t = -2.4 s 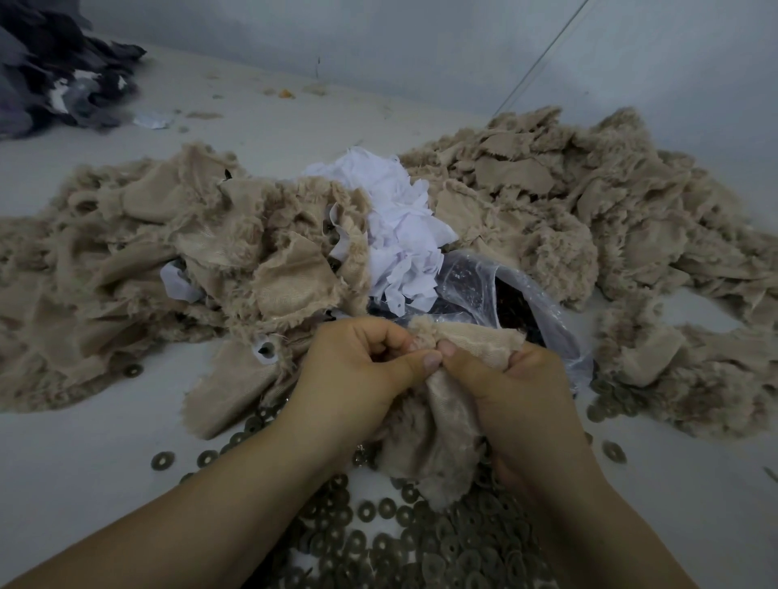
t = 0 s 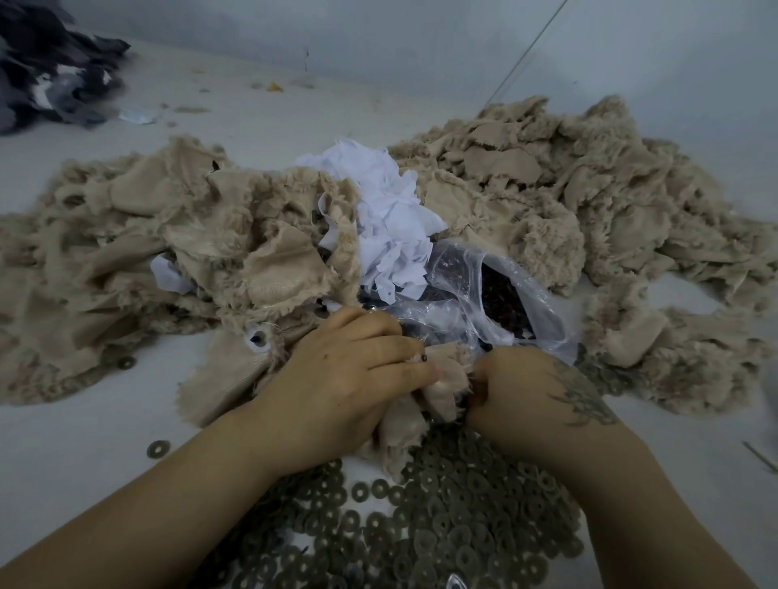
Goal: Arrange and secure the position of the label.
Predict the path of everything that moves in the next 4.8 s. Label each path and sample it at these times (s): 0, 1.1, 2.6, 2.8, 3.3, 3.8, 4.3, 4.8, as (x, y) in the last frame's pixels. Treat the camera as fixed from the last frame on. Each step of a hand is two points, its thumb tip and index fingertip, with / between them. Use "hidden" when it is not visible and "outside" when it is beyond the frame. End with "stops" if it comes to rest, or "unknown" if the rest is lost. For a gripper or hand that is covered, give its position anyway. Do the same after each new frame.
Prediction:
beige furry fabric piece: (419, 401) (423, 403) (408, 397) (410, 398) (412, 401) (426, 379) (427, 340) (441, 337)
dark plastic washer: hidden (446, 340) hidden hidden hidden (433, 335) (427, 350) (419, 347)
left hand: (401, 359)/(429, 358) (415, 356)/(439, 340) (402, 338)/(403, 321) (403, 335)/(405, 323) (399, 337)/(403, 325) (413, 321)/(427, 311) (398, 330)/(398, 325) (416, 304)/(422, 331)
right hand: (468, 402)/(493, 410) (446, 337)/(443, 331) (428, 333)/(421, 320) (429, 332)/(421, 322) (434, 332)/(425, 326) (468, 292)/(455, 349) (456, 310)/(423, 320) (451, 310)/(421, 294)

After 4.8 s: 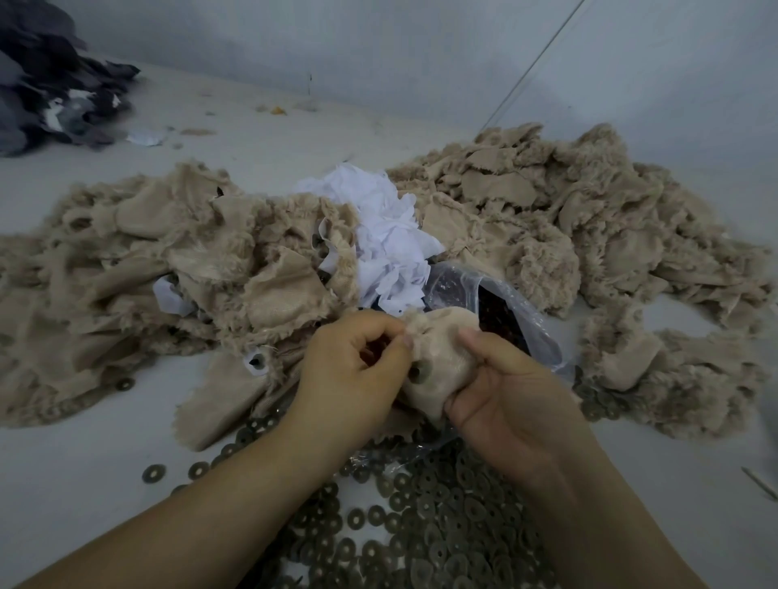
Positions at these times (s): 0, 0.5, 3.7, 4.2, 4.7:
beige furry fabric piece: (438, 362) (431, 383) (412, 384) (400, 402) (406, 398)
dark plastic washer: (416, 372) hidden (376, 398) (371, 409) (376, 410)
left hand: (413, 329)/(419, 356) (416, 337)/(426, 340) (378, 357)/(372, 368) (385, 367)/(379, 374) (376, 364)/(376, 379)
right hand: (447, 335)/(418, 317) (425, 333)/(378, 341) (408, 399)/(412, 382) (394, 366)/(392, 350) (393, 364)/(393, 358)

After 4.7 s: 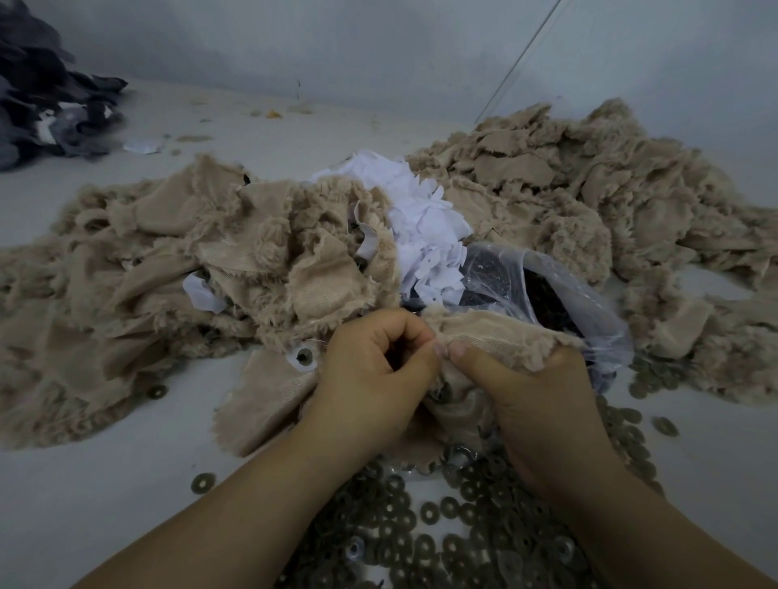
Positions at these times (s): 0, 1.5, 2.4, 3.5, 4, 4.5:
beige furry fabric piece: (474, 376) (462, 381) (455, 364) (466, 371) (475, 371) (464, 368)
dark plastic washer: (442, 392) (437, 392) (429, 374) hidden (433, 385) (428, 382)
left hand: (439, 342)/(442, 357) (436, 332)/(445, 350) (418, 318)/(425, 337) (429, 320)/(427, 339) (435, 333)/(439, 348) (433, 329)/(431, 348)
right hand: (453, 343)/(452, 336) (457, 329)/(420, 339) (470, 341)/(432, 319) (460, 362)/(442, 339) unknown

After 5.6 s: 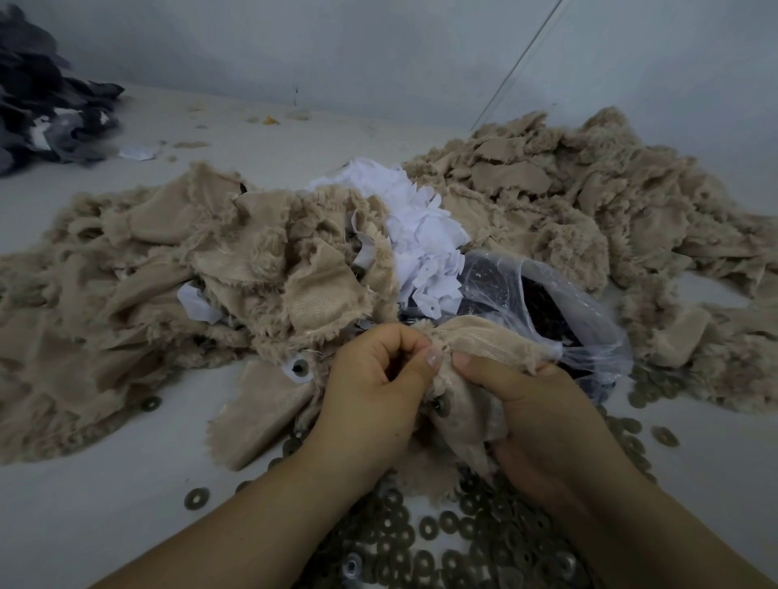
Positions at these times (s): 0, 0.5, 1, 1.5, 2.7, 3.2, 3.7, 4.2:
beige furry fabric piece: (468, 391) (467, 396) (467, 397) (442, 414) (433, 422) (427, 420) (438, 403) (438, 418)
white fabric label: hidden hidden hidden hidden (431, 332) (422, 329) (398, 306) (423, 335)
dark plastic washer: (440, 406) (439, 406) (438, 407) (437, 407) (436, 418) (452, 414) (469, 409) (469, 431)
small black stud: hidden (444, 365) (450, 360) (450, 361) (440, 369) (447, 382) (481, 355) (474, 372)
left hand: (434, 347)/(440, 367) (431, 357)/(431, 367) (436, 354)/(452, 324) (424, 298)/(447, 295) (400, 315)/(441, 303) (403, 318)/(429, 313) (363, 293)/(391, 264) (420, 332)/(442, 320)
right hand: (454, 362)/(438, 346) (451, 365)/(443, 359) (455, 359)/(478, 292) (454, 359)/(445, 343) (443, 360)/(440, 341) (445, 372)/(434, 344) (475, 354)/(461, 331) (468, 362)/(448, 342)

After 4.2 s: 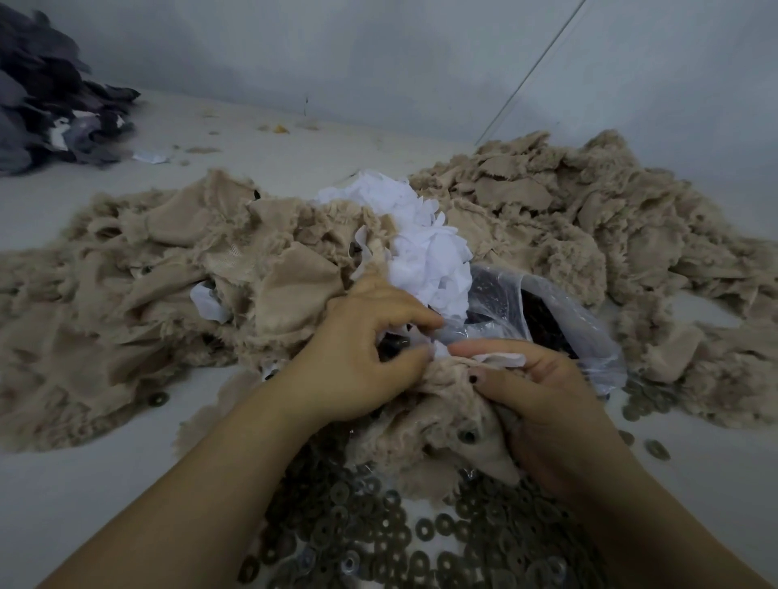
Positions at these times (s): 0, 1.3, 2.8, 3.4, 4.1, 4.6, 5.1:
beige furry fabric piece: (438, 423) (451, 428) (471, 399) (475, 405) (464, 363) (473, 374) (495, 425)
white fabric label: (425, 342) (437, 381) (462, 442) (458, 441) (480, 441) (467, 439) (468, 432)
dark plastic washer: (467, 436) (446, 428) hidden hidden hidden hidden hidden
left hand: (423, 340)/(444, 329) (437, 343)/(437, 360) (457, 369)/(445, 385) (451, 368)/(442, 385) (451, 371)/(461, 392) (440, 368)/(431, 380) (452, 375)/(474, 357)
right hand: (468, 369)/(449, 349) (444, 368)/(440, 361) (449, 362)/(458, 343) (452, 361)/(452, 344) (466, 363)/(460, 354) (452, 365)/(451, 358) (470, 360)/(463, 351)

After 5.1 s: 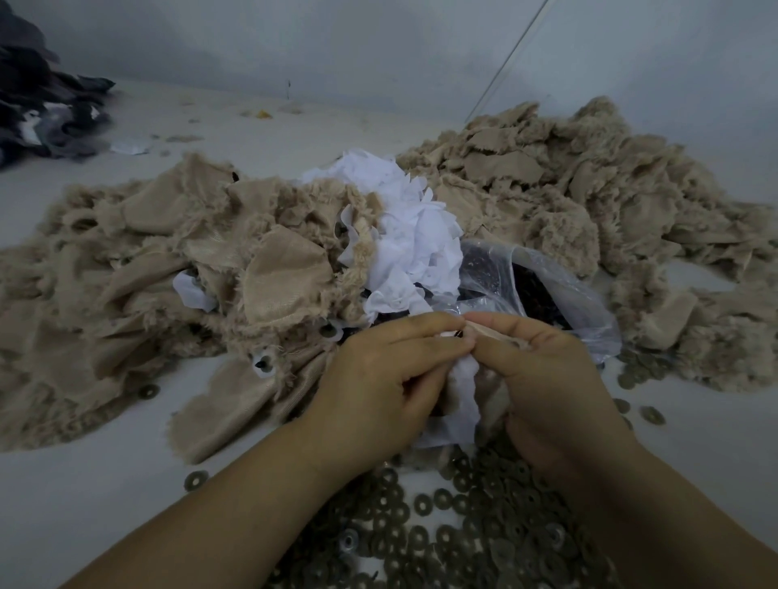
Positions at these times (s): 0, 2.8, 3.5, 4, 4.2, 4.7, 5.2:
beige furry fabric piece: (489, 398) (449, 377) (471, 419) (479, 414) (474, 417) (446, 397) (461, 407)
white fabric label: (462, 407) (419, 389) (450, 398) (454, 392) (458, 393) (465, 389) (464, 380)
left hand: (444, 350)/(466, 331) (397, 339)/(425, 342) (443, 358)/(442, 344) (437, 344)/(434, 330) (435, 342)/(442, 309) (432, 342)/(432, 331) (428, 326)/(423, 332)
right hand: (462, 335)/(455, 326) (450, 410)/(433, 414) (464, 322)/(441, 323) (457, 325)/(441, 333) (453, 329)/(419, 344) (459, 338)/(428, 344) (461, 322)/(444, 349)

